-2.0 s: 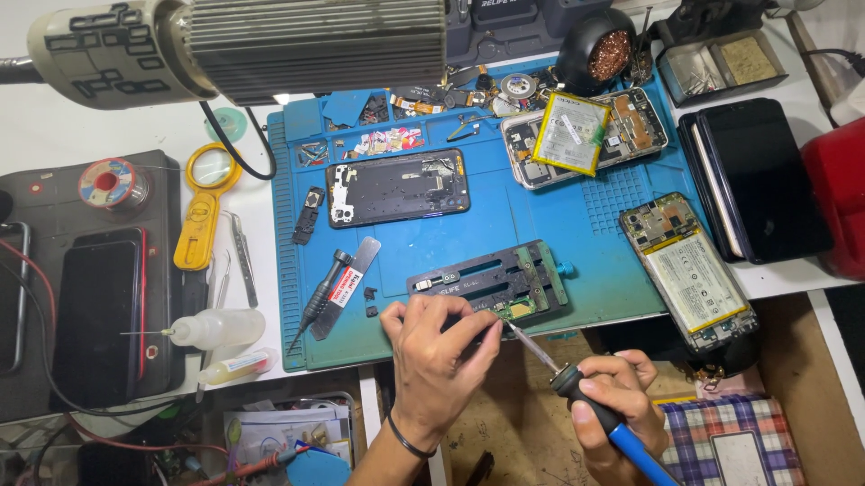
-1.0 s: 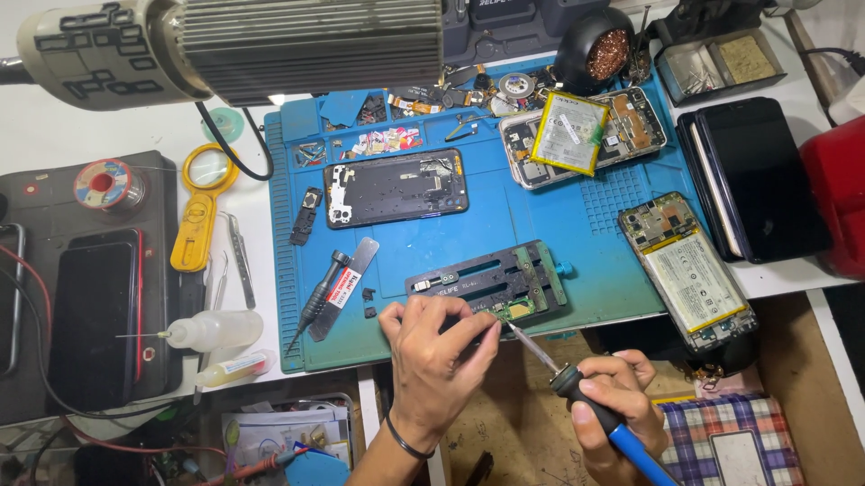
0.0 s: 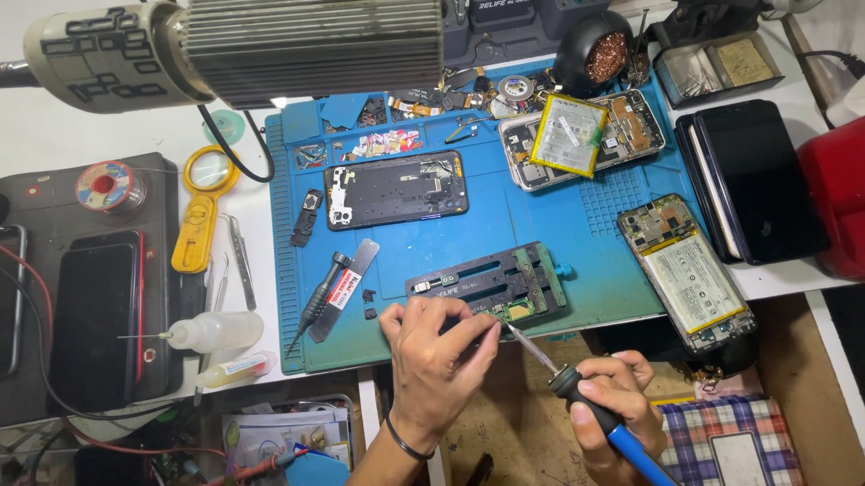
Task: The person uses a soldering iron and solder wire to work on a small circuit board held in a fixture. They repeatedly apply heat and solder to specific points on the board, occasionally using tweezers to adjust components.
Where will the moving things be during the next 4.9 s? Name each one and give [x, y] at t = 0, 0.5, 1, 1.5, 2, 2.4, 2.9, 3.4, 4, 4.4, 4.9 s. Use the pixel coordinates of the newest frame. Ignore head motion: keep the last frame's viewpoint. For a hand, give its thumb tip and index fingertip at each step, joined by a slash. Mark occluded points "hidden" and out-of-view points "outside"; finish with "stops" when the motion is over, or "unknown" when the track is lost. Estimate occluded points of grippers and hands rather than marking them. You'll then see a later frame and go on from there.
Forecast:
blue-handled soldering iron: [588, 401] [592, 402] [593, 402] [594, 401] [593, 401] [592, 402] [588, 400] [589, 400] [594, 400] [606, 407] [651, 382]
left hand: [497, 326]/[493, 322] [497, 324]/[492, 321] [496, 325]/[492, 321] [496, 325]/[493, 322] [498, 325]/[492, 324] [494, 325]/[490, 324] [493, 326]/[488, 327] [493, 325]/[488, 327] [493, 325]/[488, 328] [493, 325]/[488, 326] [470, 336]/[473, 326]
right hand: [578, 405]/[583, 392] [583, 406]/[588, 392] [585, 404]/[589, 392] [584, 404]/[588, 392] [584, 404]/[589, 391] [584, 406]/[588, 393] [580, 405]/[584, 391] [580, 402]/[584, 391] [587, 403]/[588, 391] [600, 409]/[600, 395] [649, 372]/[640, 367]

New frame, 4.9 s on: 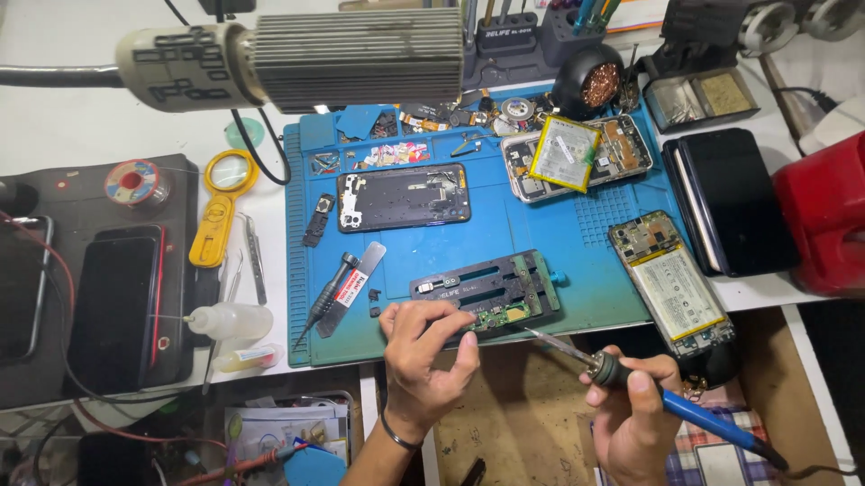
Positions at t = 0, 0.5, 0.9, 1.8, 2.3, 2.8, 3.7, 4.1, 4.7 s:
blue-handled soldering iron: [638, 385] [668, 386] [658, 397] [706, 168] [623, 80] [636, 95] [671, 91] [646, 90] [684, 53]
left hand: [470, 334]/[473, 324] [457, 361]/[463, 342] [494, 479]/[501, 466] outside outside outside outside outside outside
right hand: [636, 375]/[627, 371] [665, 363]/[651, 369] [640, 381]/[645, 370] [679, 156]/[677, 160] [617, 75]/[618, 81] [609, 93]/[605, 88] [669, 78]/[667, 103] [643, 76]/[643, 97] [672, 51]/[669, 71]

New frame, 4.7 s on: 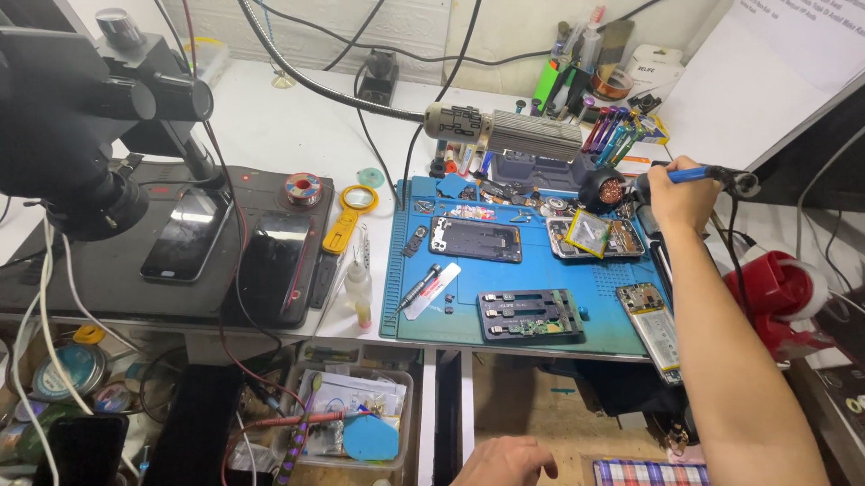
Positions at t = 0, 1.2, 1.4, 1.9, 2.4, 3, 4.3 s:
blue-handled soldering iron: [665, 178] [639, 191] [637, 191] [683, 163] [645, 181] [864, 247] [738, 453]
left hand: outside/[555, 478] [550, 481]/[548, 471] [547, 482]/[548, 475] [527, 473]/[548, 472] [547, 485]/[546, 475] [531, 477]/[555, 483] [539, 481]/outside
right hand: [659, 176]/[657, 186] [636, 188]/[631, 200] [635, 187]/[631, 197] [676, 155]/[670, 173] [641, 176]/[636, 186] [846, 220]/[855, 247] [741, 462]/[738, 443]

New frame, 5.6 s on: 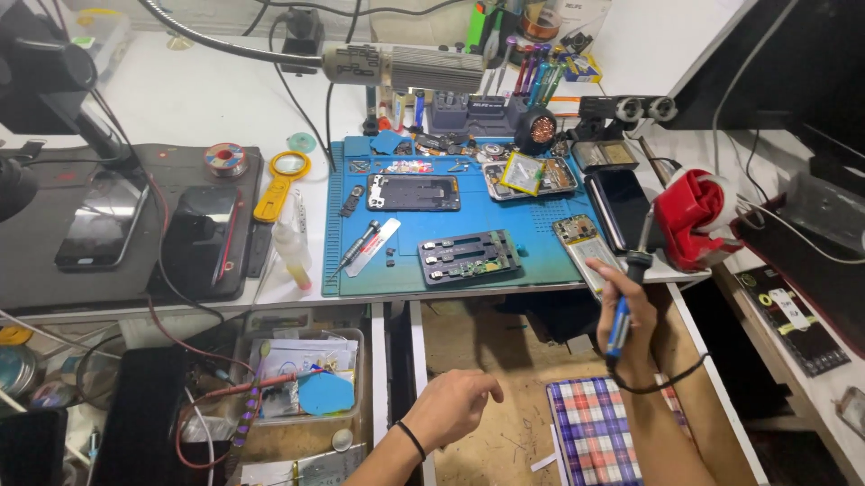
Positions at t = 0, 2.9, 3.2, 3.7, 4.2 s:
blue-handled soldering iron: [631, 283] [655, 118] stops
left hand: [480, 395]/[496, 404] [500, 480]/[499, 475] [496, 471]/[497, 470] outside/[517, 460] [519, 452]/[477, 446]
right hand: [608, 284]/[602, 272] [655, 105]/[660, 115] [652, 104]/[639, 121] [631, 139]/[629, 144] [503, 335]/[507, 374]

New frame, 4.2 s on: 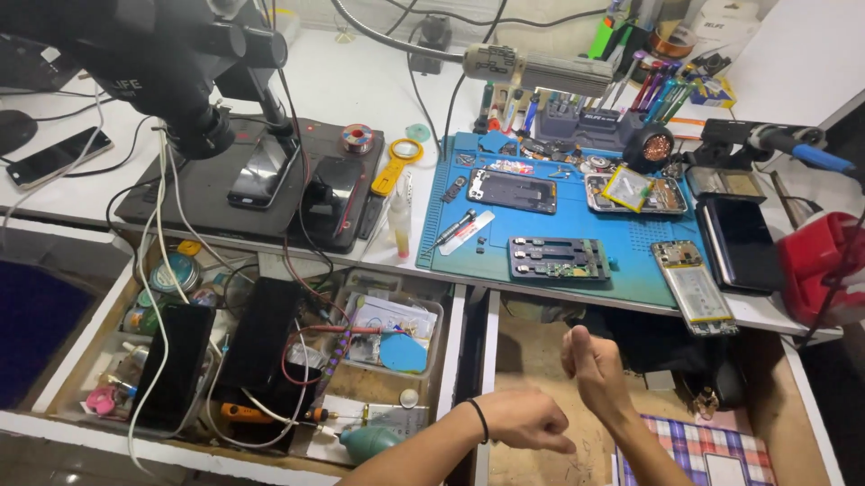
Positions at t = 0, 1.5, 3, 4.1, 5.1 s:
red solder wire spool: [355, 138] [357, 138] [458, 321] [496, 359] [515, 375]
left hand: [574, 451]/[532, 435] [364, 130]/[375, 134] [511, 339]/[511, 294] [521, 317]/[520, 320] [540, 327]/[536, 337]
right hand: [578, 332]/[575, 373] [541, 357]/[521, 386] [567, 361]/[518, 319] [550, 326]/[568, 287] [544, 326]/[567, 284]

